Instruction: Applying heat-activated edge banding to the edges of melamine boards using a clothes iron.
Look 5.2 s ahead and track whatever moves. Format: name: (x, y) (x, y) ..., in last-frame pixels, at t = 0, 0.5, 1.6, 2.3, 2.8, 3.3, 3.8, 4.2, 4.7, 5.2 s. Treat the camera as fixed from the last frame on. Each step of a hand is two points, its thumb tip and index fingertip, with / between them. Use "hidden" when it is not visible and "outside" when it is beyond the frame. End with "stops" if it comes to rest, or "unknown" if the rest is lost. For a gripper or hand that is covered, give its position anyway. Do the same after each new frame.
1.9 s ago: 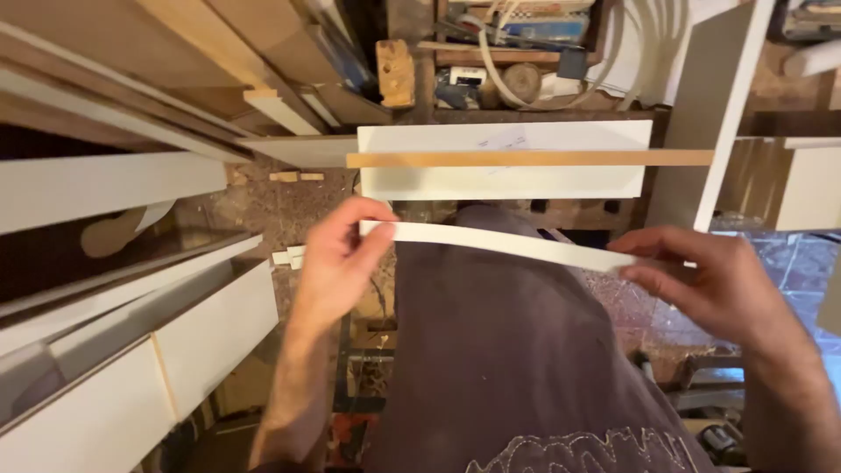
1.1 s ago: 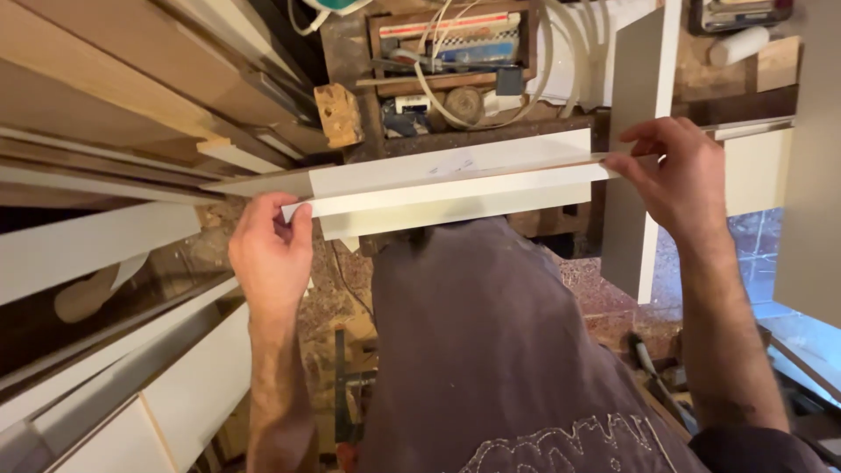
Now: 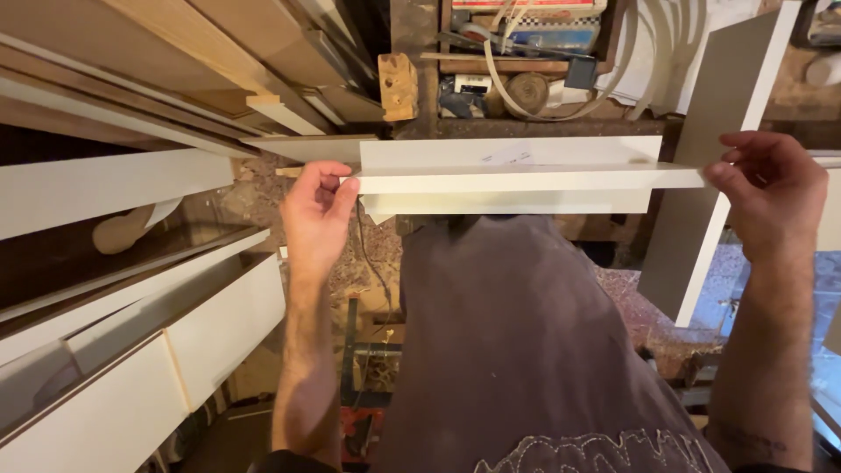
white edge banding strip: (523, 181) (524, 185) (522, 197) (510, 194) (540, 193) (543, 199) (549, 213) (555, 213) (561, 209) (549, 214)
teal and white clothes iron: outside outside outside outside outside outside (251, 217) (257, 203) (284, 200) (333, 188)
left hand: (354, 181)/(350, 175) (354, 185)/(353, 189) (341, 185)/(340, 190) (297, 138)/(297, 139) outside outside (275, 246)/(246, 218) (288, 237)/(272, 204) (317, 235)/(307, 200) (376, 234)/(365, 197)
right hand: (709, 168)/(725, 144) (717, 168)/(727, 177) (403, 210)/(404, 206) (393, 199)/(394, 202) (402, 199)/(405, 199) (399, 204)/(400, 201) (396, 210)/(403, 214) (403, 212)/(410, 214) (454, 211)/(461, 215) (521, 213)/(524, 208)

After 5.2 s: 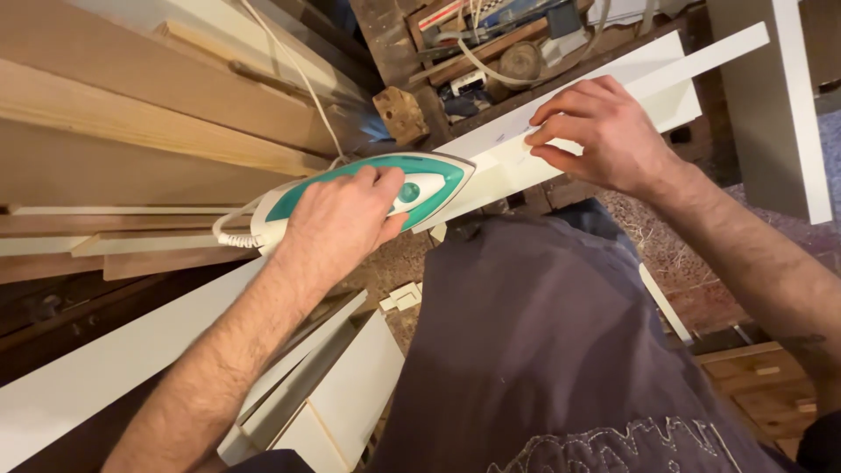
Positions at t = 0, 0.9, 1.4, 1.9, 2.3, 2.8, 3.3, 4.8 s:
white edge banding strip: (559, 135) (591, 110) (576, 114) (578, 116) (621, 98) (679, 70) (717, 52) hidden
white melamine board: (555, 148) (555, 148) (555, 148) (555, 148) (555, 148) (555, 148) (555, 148) (652, 133)
teal and white clothes iron: (365, 204) (496, 133) (389, 191) (427, 165) (528, 119) (598, 78) (653, 53) (828, 20)
left hand: (402, 220)/(378, 190) (506, 168)/(490, 134) (405, 216)/(380, 187) (460, 196)/(433, 165) (528, 163)/(517, 119) (579, 142)/(571, 91) (622, 124)/(623, 69) (763, 68)/outside
right hand: (532, 147)/(530, 140) (651, 96)/(656, 86) (654, 79)/(657, 84) (645, 90)/(657, 88) (672, 80)/(687, 78) (718, 59)/(734, 53) (748, 59)/(782, 37) (756, 58)/(758, 37)

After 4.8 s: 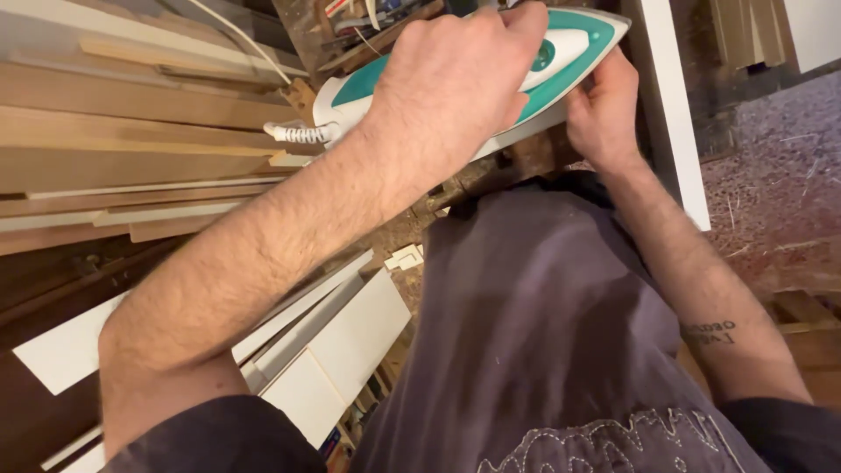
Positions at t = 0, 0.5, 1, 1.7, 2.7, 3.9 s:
white melamine board: (528, 126) (532, 122) (515, 127) (483, 137) (480, 139) (499, 138)
teal and white clothes iron: (473, 76) hidden hidden (504, 62) (506, 61) (499, 65)
right hand: (562, 66)/(562, 42) (567, 69)/(553, 72) (565, 65)/(553, 71) (571, 68)/(560, 61) (570, 68)/(559, 58) (573, 70)/(560, 64)

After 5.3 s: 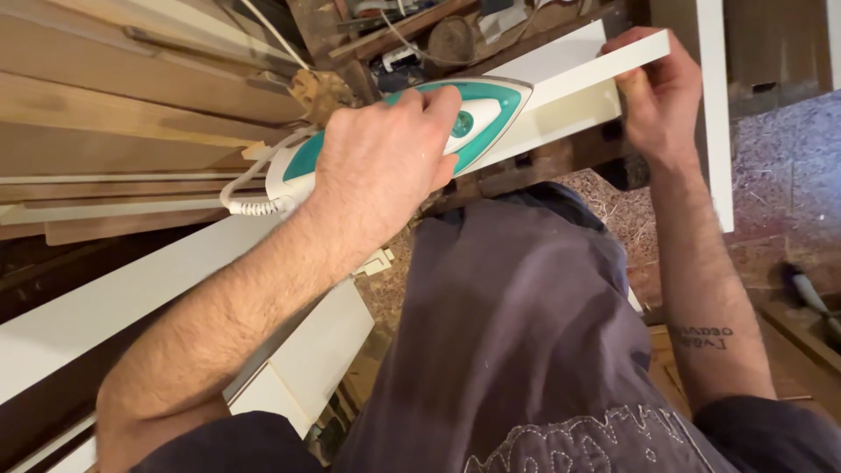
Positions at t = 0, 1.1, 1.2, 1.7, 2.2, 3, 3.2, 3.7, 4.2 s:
white melamine board: (536, 113) (453, 145) (449, 148) (448, 145) (450, 141) (459, 144) (458, 142) (463, 141) (468, 136)
teal and white clothes iron: (401, 142) (275, 198) (268, 204) (227, 224) (169, 202) outside outside outside outside
left hand: (451, 168)/(427, 118) (298, 214)/(270, 188) (292, 220)/(264, 190) (256, 243)/(216, 210) (158, 200)/(131, 177) outside outside outside (309, 95)/(310, 85)
right hand: (616, 58)/(613, 49) (566, 66)/(581, 58) (564, 67)/(578, 61) (561, 71)/(577, 65) (559, 72)/(566, 62) (584, 75)/(594, 49) (581, 77)/(592, 45) (578, 73)/(584, 52) (590, 79)/(601, 55)

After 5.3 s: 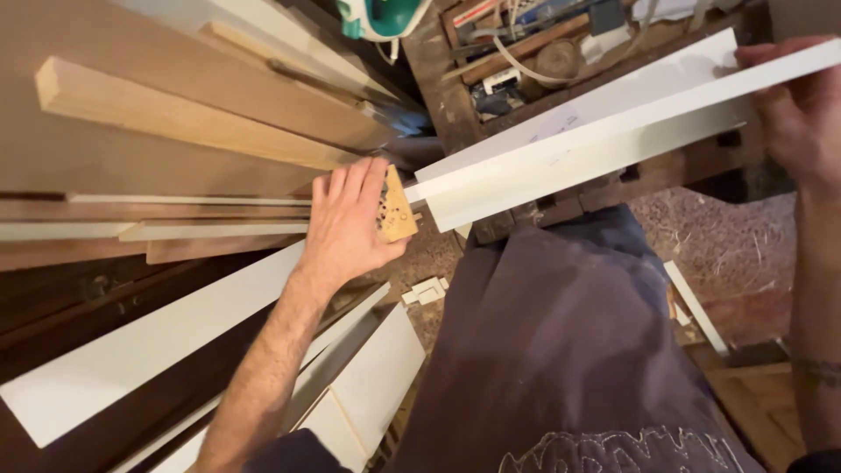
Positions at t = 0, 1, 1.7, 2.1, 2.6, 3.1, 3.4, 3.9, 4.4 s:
white melamine board: (618, 138) hidden (628, 138) (624, 138) (630, 143) (636, 139) (640, 138) (646, 134) (612, 146)
small wooden block with holes: (386, 204) outside (464, 184) (372, 205) (503, 176) outside outside (640, 125) (364, 224)
left hand: (405, 246)/(384, 163) (834, 114)/outside (468, 220)/(456, 148) (398, 246)/(354, 178) (515, 213)/(497, 121) outside outside (616, 181)/(624, 67) (392, 238)/(350, 205)
right hand: (749, 72)/(766, 56) (769, 78)/(772, 73) (784, 61)/(778, 57) (768, 65)/(761, 60) (797, 73)/(778, 61) (826, 79)/(821, 72) (833, 78)/(832, 73) (805, 62)/(793, 47) (785, 55)/(777, 55)

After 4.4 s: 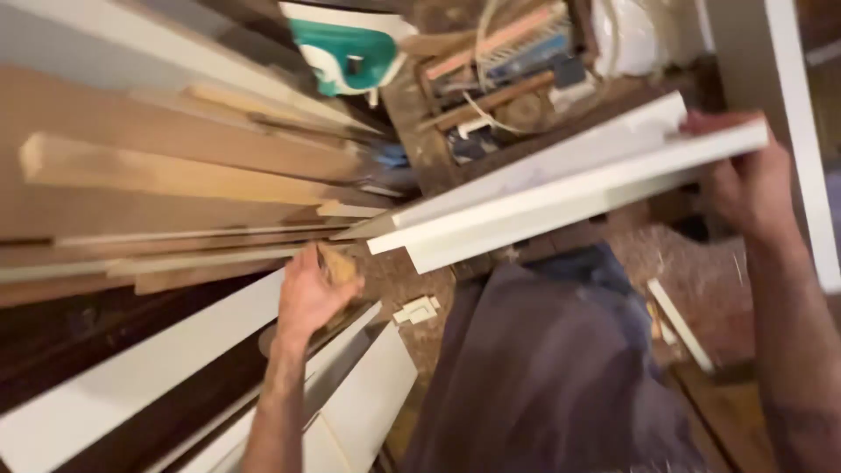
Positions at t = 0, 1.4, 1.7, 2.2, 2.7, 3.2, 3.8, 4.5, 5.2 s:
white edge banding strip: (568, 188) (538, 189) (640, 201) outside outside outside outside outside hidden
white melamine board: (568, 200) (545, 207) (654, 212) outside outside outside outside outside hidden
small wooden block with holes: (336, 267) (434, 155) hidden hidden hidden hidden hidden hidden hidden
left hand: (365, 277)/(325, 246) (404, 235)/(397, 211) (438, 175)/(423, 142) outside outside outside outside outside unknown
right hand: (716, 129)/(711, 127) (734, 160)/(732, 137) outside outside outside outside outside outside unknown

